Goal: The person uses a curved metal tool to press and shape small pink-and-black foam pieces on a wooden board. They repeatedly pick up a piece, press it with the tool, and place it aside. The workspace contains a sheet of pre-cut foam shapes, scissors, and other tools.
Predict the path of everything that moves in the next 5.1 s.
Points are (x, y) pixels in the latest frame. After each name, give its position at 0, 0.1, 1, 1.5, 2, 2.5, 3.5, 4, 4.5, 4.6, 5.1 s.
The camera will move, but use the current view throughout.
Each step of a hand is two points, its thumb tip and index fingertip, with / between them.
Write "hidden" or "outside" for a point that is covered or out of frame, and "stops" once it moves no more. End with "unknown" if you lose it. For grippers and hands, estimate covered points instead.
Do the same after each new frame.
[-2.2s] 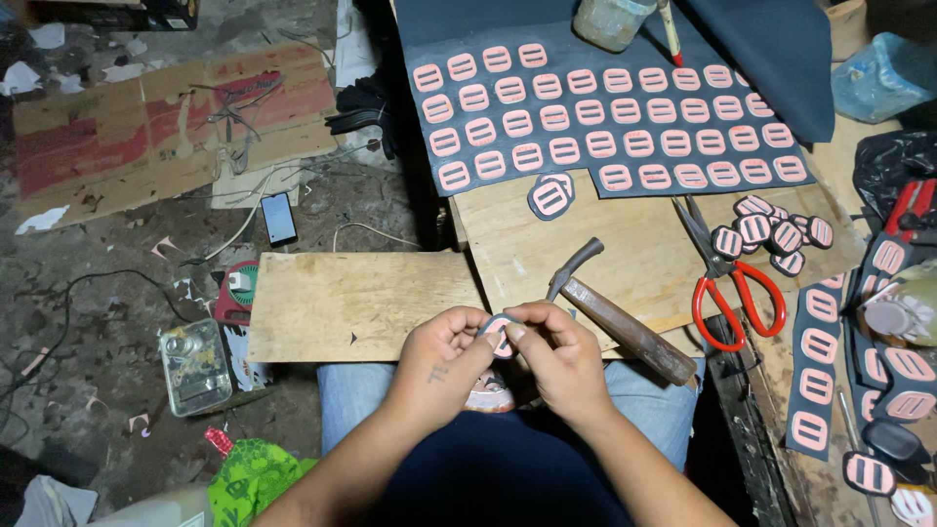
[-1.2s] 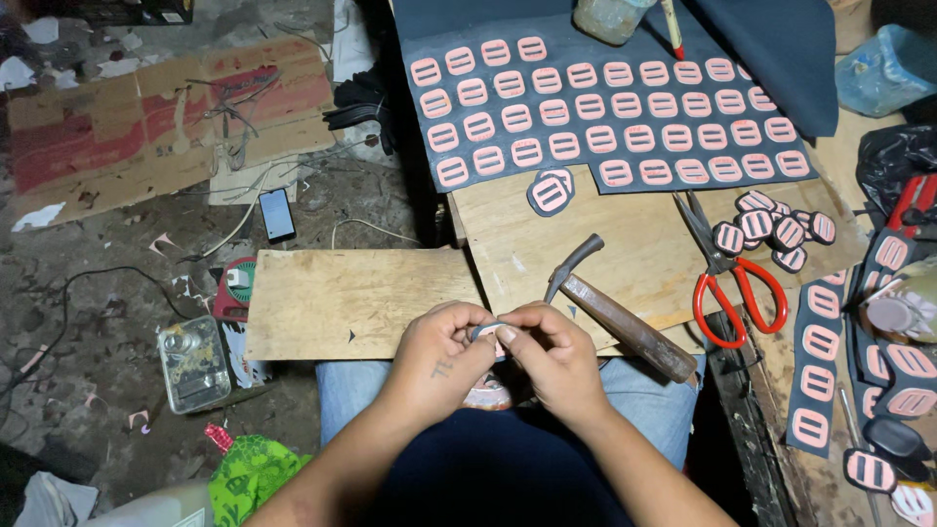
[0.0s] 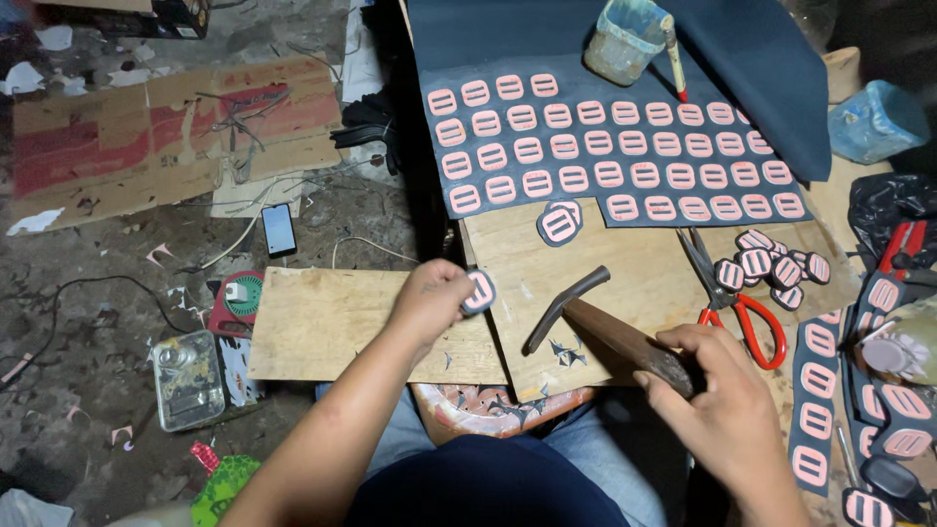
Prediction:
wooden-handled metal hammer: (612, 334) (612, 332) (602, 319) (512, 177) (480, 183) (483, 178) (480, 179) (472, 184) (483, 182) stops
pink-and-black foam buckle piece: (477, 291) (491, 307) (479, 279) (479, 246) (479, 252) (479, 250) (487, 253) stops
left hand: (475, 281)/(473, 283) (483, 300)/(482, 301) (477, 278)/(475, 272) (475, 243)/(472, 236) (472, 243)/(466, 236) (471, 243)/(470, 241) (475, 245)/(469, 245) stops
right hand: (648, 381)/(672, 345) (649, 377)/(673, 343) (573, 334)/(591, 294) (511, 231)/(531, 203) (507, 238)/(515, 210) (501, 240)/(509, 207) (513, 235)/(512, 203) (510, 235)/(505, 205) (513, 235)/(510, 208) (513, 234)/(512, 204) (508, 239)/(508, 211)

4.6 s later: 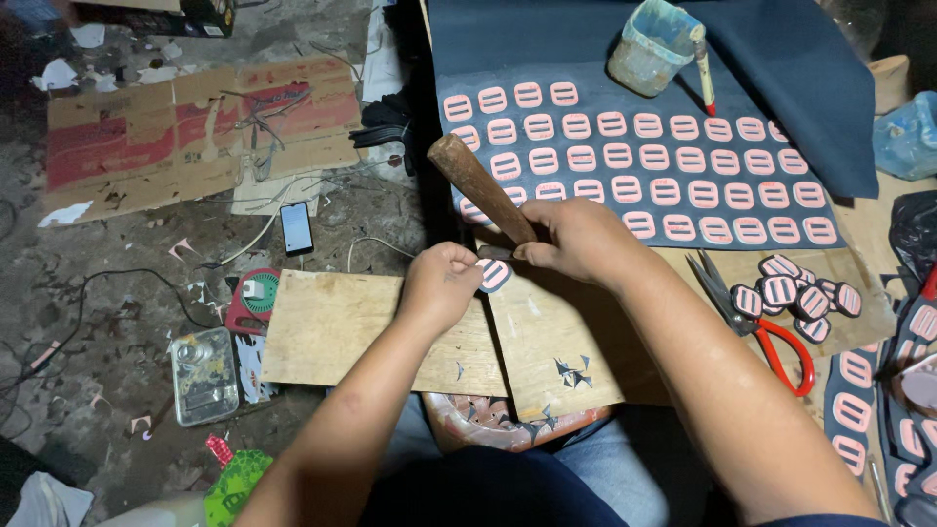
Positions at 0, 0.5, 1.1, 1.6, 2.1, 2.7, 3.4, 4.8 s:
wooden-handled metal hammer: (490, 199) (494, 203) (497, 204) (496, 210) (477, 208) (505, 196) (512, 201) (484, 202)
right hand: (519, 257)/(520, 226) (514, 262)/(515, 233) (520, 263)/(519, 234) (523, 267)/(525, 245) (506, 261)/(511, 237) (514, 259)/(516, 237) stops

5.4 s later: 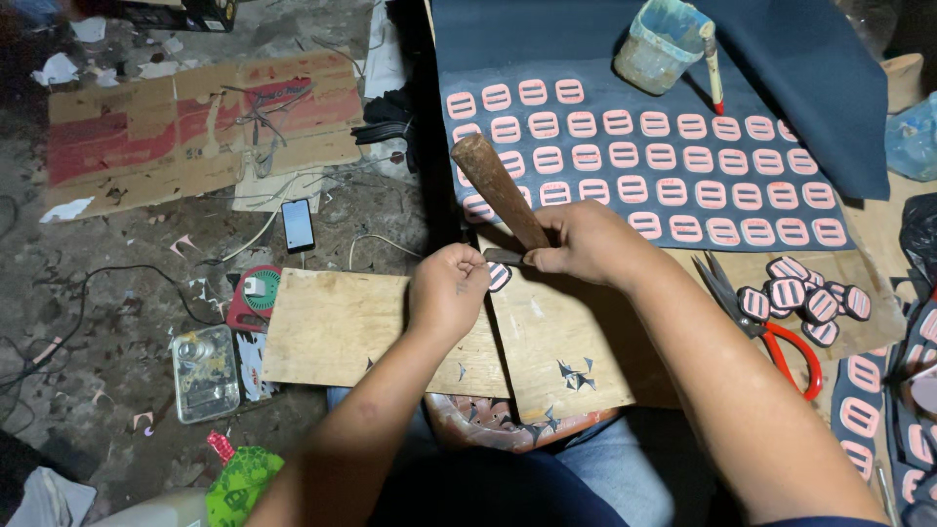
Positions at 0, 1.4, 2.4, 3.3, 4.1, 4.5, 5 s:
wooden-handled metal hammer: (505, 202) (509, 199) (520, 202) (512, 202) (522, 226) (499, 214) (491, 215)
right hand: (532, 264)/(530, 241) (525, 263)/(522, 238) (532, 273)/(530, 246) (526, 267)/(524, 240) (521, 282)/(530, 258) (520, 274)/(526, 249) (520, 271)/(524, 249)

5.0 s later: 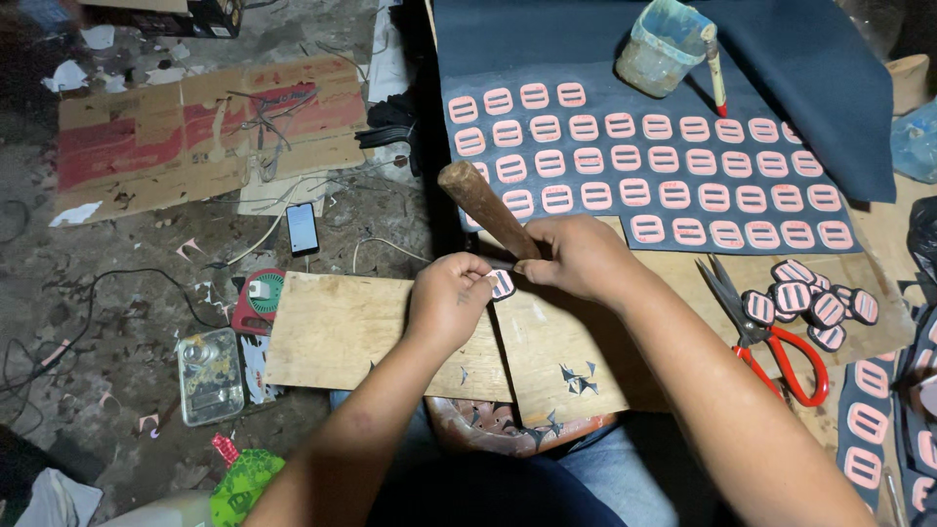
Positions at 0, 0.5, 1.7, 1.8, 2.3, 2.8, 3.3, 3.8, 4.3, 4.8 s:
wooden-handled metal hammer: (493, 218) (494, 221) (611, 365) (643, 351) (539, 274) (518, 284) (522, 285) (532, 276) stops
pink-and-black foam buckle piece: (499, 284) (502, 284) (484, 291) (484, 291) (490, 279) stops
left hand: (495, 280)/(491, 277) (494, 279)/(488, 280) (472, 305)/(470, 296) (474, 292)/(473, 282) (487, 278)/(468, 258) (486, 279)/(474, 265) (483, 277)/(474, 273) (482, 274)/(473, 269) (476, 278)/(470, 263) (478, 277)/(467, 279)
right hand: (523, 274)/(527, 252) (534, 274)/(531, 249) (621, 342)/(616, 311) (644, 366)/(639, 291) (541, 299)/(554, 254) (523, 310)/(528, 260) (528, 308)/(539, 266) (530, 309)/(535, 272) (527, 308)/(531, 280) (524, 309)/(526, 272)

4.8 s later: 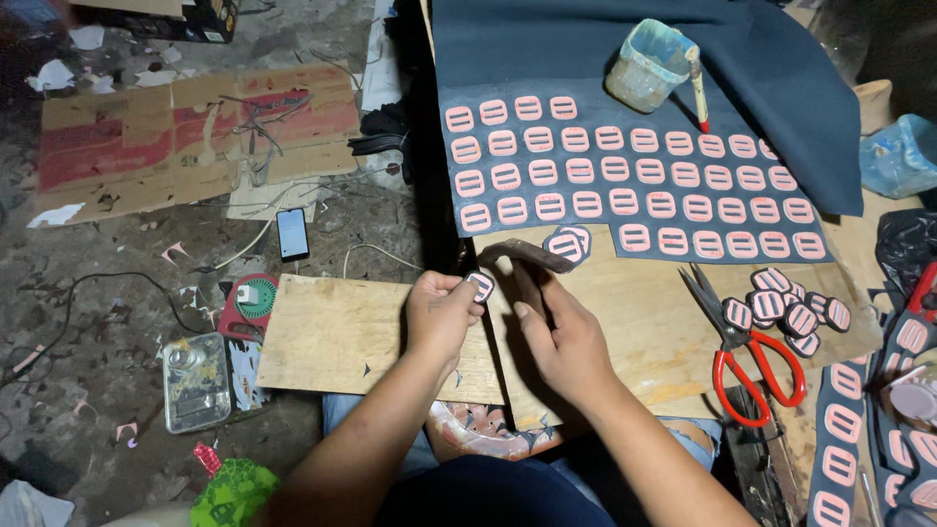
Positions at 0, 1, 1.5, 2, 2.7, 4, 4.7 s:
wooden-handled metal hammer: (527, 281) (584, 337) (625, 417) (635, 410) (636, 407) (639, 451) (639, 451)
pink-and-black foam buckle piece: (479, 287) (474, 293) (506, 324) (513, 335) (529, 380) (817, 309) (817, 309)
pink-and-black foam buckle piece: (565, 247) (565, 247) (565, 247) (565, 247) (565, 247) (570, 250) (517, 333)
left hand: (473, 283)/(463, 284) (475, 297)/(466, 287) (514, 348)/(495, 307) (513, 350)/(499, 315) (528, 377)/(529, 360) (519, 367)/(523, 357) (513, 328)/(526, 328)
right hand: (520, 313)/(522, 277) (567, 337)/(569, 298) (610, 387)/(595, 365) (610, 380)/(597, 355) (583, 388)/(612, 352) (562, 261)/(592, 227) (534, 336)/(533, 326)

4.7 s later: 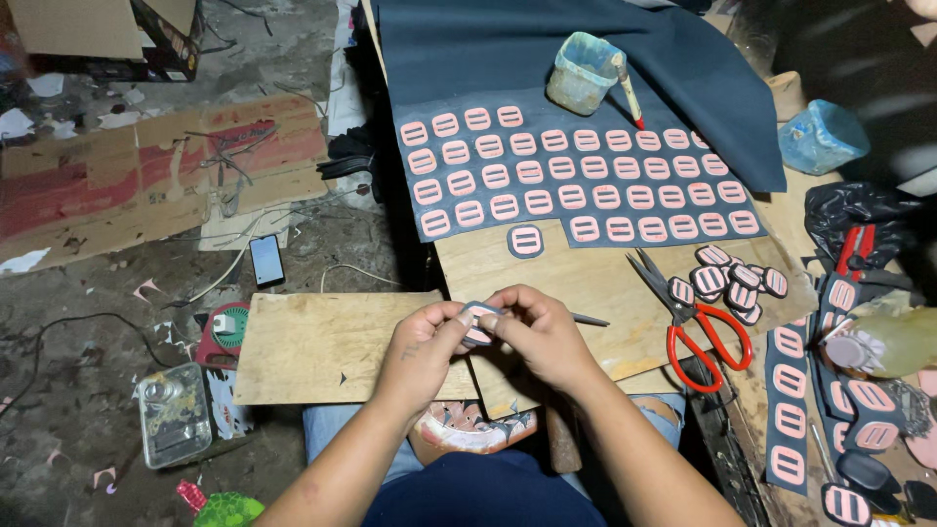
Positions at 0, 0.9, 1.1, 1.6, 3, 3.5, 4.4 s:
wooden-handled metal hammer: (561, 410) (569, 343) (592, 313) (509, 230) (441, 212) (432, 213) (427, 219)
pink-and-black foam buckle piece: (477, 324) (446, 291) (447, 290) (454, 283) stops
left hand: (468, 316)/(482, 316) (438, 288)/(441, 279) (441, 287)/(444, 279) (449, 276)/(449, 269) (445, 275)/(442, 275) stops
right hand: (490, 323)/(489, 314) (590, 398)/(621, 356) (634, 326)/(669, 294) (487, 268)/(501, 251) (476, 270)/(481, 242) (475, 270)/(481, 244) (473, 271)/(477, 248)

